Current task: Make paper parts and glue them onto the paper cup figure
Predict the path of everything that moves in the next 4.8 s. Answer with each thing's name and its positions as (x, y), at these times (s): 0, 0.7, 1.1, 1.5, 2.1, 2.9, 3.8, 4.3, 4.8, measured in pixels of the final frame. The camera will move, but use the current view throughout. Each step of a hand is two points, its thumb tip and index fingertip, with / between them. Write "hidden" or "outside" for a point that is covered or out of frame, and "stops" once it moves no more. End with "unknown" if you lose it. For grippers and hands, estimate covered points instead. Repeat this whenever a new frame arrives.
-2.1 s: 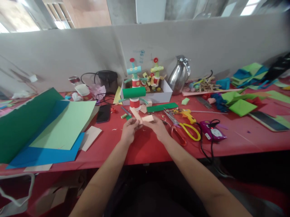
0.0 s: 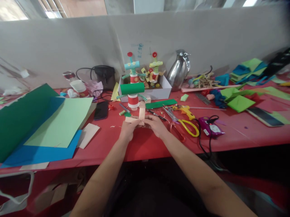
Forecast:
folded peach paper strips: (140, 119) (141, 122) (140, 122) (138, 121) (137, 119) (139, 118) (141, 120) (143, 125) (144, 125)
right hand: (142, 120)/(143, 120) (143, 121)/(143, 119) (144, 121)/(142, 119) (142, 120)/(142, 118) (149, 113)/(149, 117) (141, 121)/(143, 123) (144, 121)/(144, 118) stops

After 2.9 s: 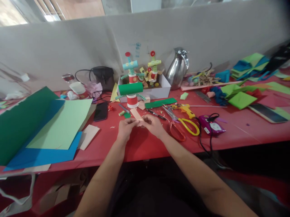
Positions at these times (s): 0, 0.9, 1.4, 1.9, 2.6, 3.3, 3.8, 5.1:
folded peach paper strips: (138, 118) (140, 120) (142, 125) stops

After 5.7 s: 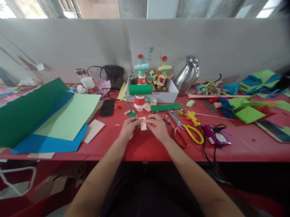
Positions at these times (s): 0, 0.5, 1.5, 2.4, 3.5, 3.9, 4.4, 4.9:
folded peach paper strips: (143, 124) (144, 121) (146, 120) (148, 119) (148, 119) (149, 120) (145, 118) (146, 124)
left hand: (143, 119)/(141, 121) (144, 120)/(142, 121) (145, 123)/(144, 119) (147, 121)/(146, 118) (149, 118)/(147, 122) (148, 118)/(146, 121) (145, 120)/(146, 117) (145, 121)/(147, 119)
right hand: (147, 124)/(143, 122) (145, 121)/(147, 123) (146, 122)/(145, 117) (148, 119)/(148, 120) (149, 118)/(150, 122) (149, 117)/(150, 122) (148, 120)/(147, 121) (150, 123)/(144, 121)

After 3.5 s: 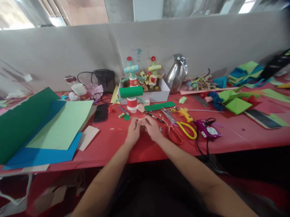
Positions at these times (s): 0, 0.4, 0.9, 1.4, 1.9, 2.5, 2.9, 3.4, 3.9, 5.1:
folded peach paper strips: (140, 121) (141, 122) (137, 120) (139, 127) (131, 121) stops
red and yellow handled scissors: (176, 125) (176, 125) (176, 125) (176, 125) (175, 126) (175, 125) (156, 136) (154, 135) (152, 138) (151, 140)
left hand: (141, 120)/(140, 124) (140, 120)/(139, 123) (138, 122)/(138, 120) (138, 124)/(140, 121) (131, 120)/(129, 119) (130, 120)/(127, 119) (130, 121)/(129, 120) (129, 123)/(129, 123) stops
right hand: (142, 120)/(143, 124) (141, 119)/(143, 124) (140, 122)/(140, 123) (143, 125)/(136, 124) (175, 132)/(173, 125) (179, 132)/(181, 122) (158, 146)/(159, 130) (155, 145)/(154, 131) (155, 144)/(151, 132) (154, 145)/(152, 135)

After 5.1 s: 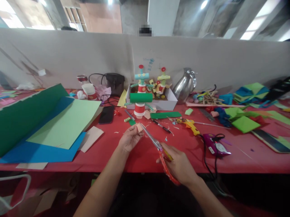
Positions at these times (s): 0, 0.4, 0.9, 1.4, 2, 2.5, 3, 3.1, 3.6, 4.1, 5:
folded peach paper strips: (139, 128) (139, 126) (144, 128) (147, 128) (144, 125) (144, 126) stops
red and yellow handled scissors: (160, 149) (178, 137) (180, 140) stops
yellow hot glue gun: (191, 125) (191, 125) (191, 125) (191, 125) (191, 123) (188, 121) (178, 117) (170, 122) (163, 125) (157, 127) (160, 125)
left hand: (138, 127)/(138, 127) (138, 126)/(136, 123) (145, 131)/(145, 127) (146, 130)/(145, 125) (145, 128)/(143, 124) stops
right hand: (162, 155)/(159, 143) (180, 142)/(181, 136) (149, 131)/(146, 128) (157, 133)/(155, 124) (192, 126)/(192, 126) (183, 125)/(185, 125) (174, 122)/(174, 120) (169, 128)/(169, 124) (162, 131)/(162, 127) (159, 132)/(160, 129) (160, 130)/(161, 128)

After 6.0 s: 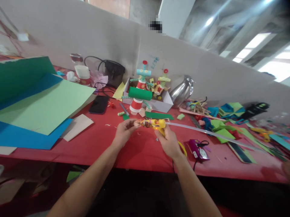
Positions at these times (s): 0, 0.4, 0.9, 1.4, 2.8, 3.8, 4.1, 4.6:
folded peach paper strips: (137, 124) (136, 123) (140, 124) (141, 126) (89, 99) (86, 99) (84, 98) (83, 98)
yellow hot glue gun: (158, 125) (162, 124) (176, 126) (175, 130) stops
left hand: (140, 126)/(138, 121) (139, 125)/(136, 120) (139, 125)/(139, 122) (139, 126)/(140, 124) (91, 99)/(88, 99) (87, 100)/(85, 99) (85, 99)/(83, 98) (84, 99)/(79, 93)
right hand: (155, 129)/(156, 126) (160, 129)/(160, 127) (170, 125)/(172, 123) (143, 126)/(142, 125) (105, 109)/(103, 108) (106, 102)/(107, 99) (107, 101)/(105, 101) (104, 114)/(103, 120)

